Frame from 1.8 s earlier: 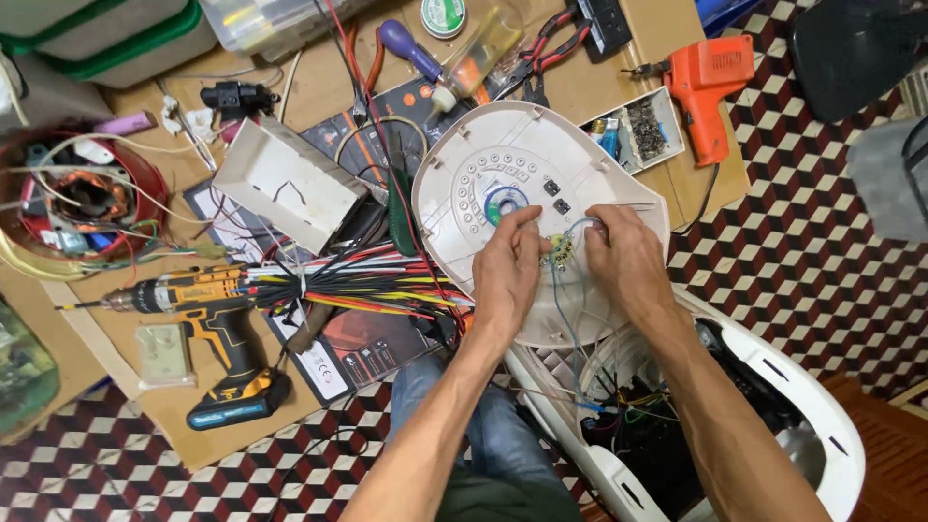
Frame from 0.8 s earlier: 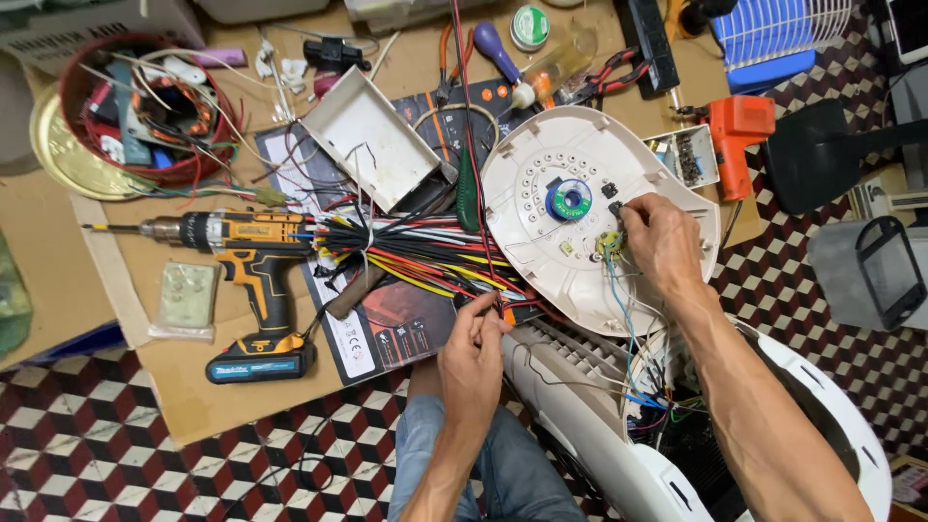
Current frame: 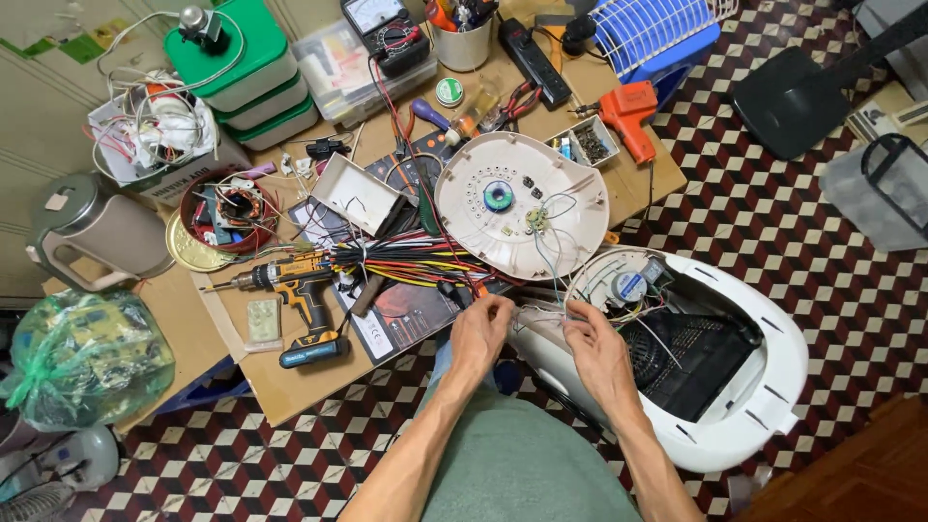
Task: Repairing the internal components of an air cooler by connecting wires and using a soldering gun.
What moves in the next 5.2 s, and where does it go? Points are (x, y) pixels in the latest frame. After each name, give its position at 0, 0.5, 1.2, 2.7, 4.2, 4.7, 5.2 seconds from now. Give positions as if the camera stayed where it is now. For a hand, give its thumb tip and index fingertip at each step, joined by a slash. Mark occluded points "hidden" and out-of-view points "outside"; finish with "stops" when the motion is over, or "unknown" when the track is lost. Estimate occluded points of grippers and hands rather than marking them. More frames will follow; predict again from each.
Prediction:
thin blue wire: (560, 196) (560, 196) (560, 196) (539, 162) (557, 155) (552, 161) (552, 160)
thin gray-brown wire: (536, 309) (533, 333) (529, 339) (542, 339) stops
left hand: (511, 303)/(506, 313) (494, 247)/(492, 235) (498, 247)/(495, 240) (501, 173)/(502, 174) (529, 171)/(534, 167) (521, 170)/(525, 166) (521, 169)/(526, 165)
right hand: (567, 328)/(569, 305) (557, 333)/(560, 317) (557, 329)/(554, 319) (540, 206)/(546, 206) (548, 205)/(550, 208) (552, 208)/(552, 213) (558, 210)/(553, 208)

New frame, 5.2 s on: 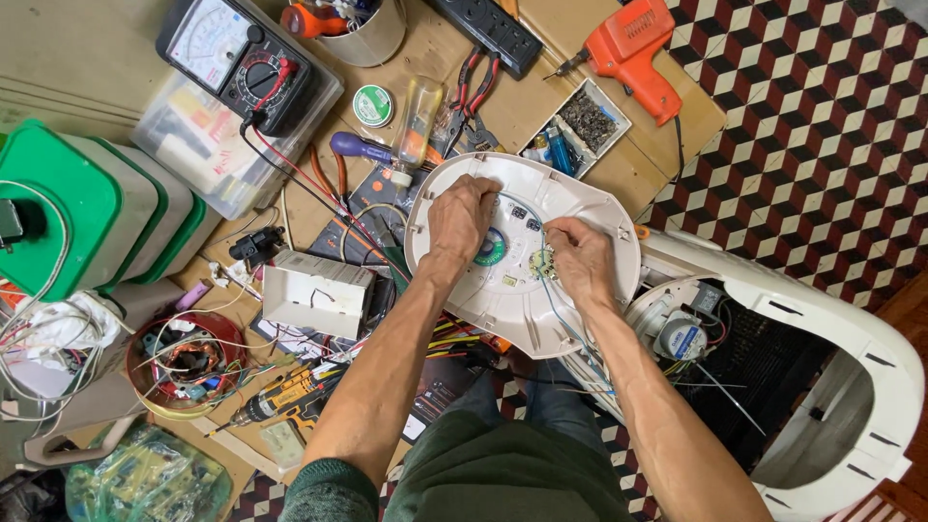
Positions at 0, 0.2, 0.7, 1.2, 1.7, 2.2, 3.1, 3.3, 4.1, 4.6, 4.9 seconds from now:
thin blue wire: (523, 204) (523, 206) (519, 205) (505, 202) (507, 203) (512, 211) (506, 196) (508, 201) (516, 191) (500, 209) (500, 209)
left hand: (491, 196)/(496, 187) (492, 197)/(494, 189) (488, 205)/(488, 191) (478, 272)/(470, 248) (481, 261)/(478, 246) (467, 289)/(465, 270) (458, 302)/(455, 299) (454, 299)/(454, 291) (445, 317)/(453, 295) (455, 324)/(462, 301) (458, 323)/(463, 300)
right hand: (550, 234)/(544, 230) (546, 238)/(542, 232) (543, 234)/(542, 231) (539, 234)/(539, 229) (541, 231)/(541, 232) (540, 244)/(544, 244) (538, 229)/(551, 227) (538, 230)/(549, 212) (542, 202)/(552, 216) (515, 286)/(518, 272) (475, 353)/(476, 337)

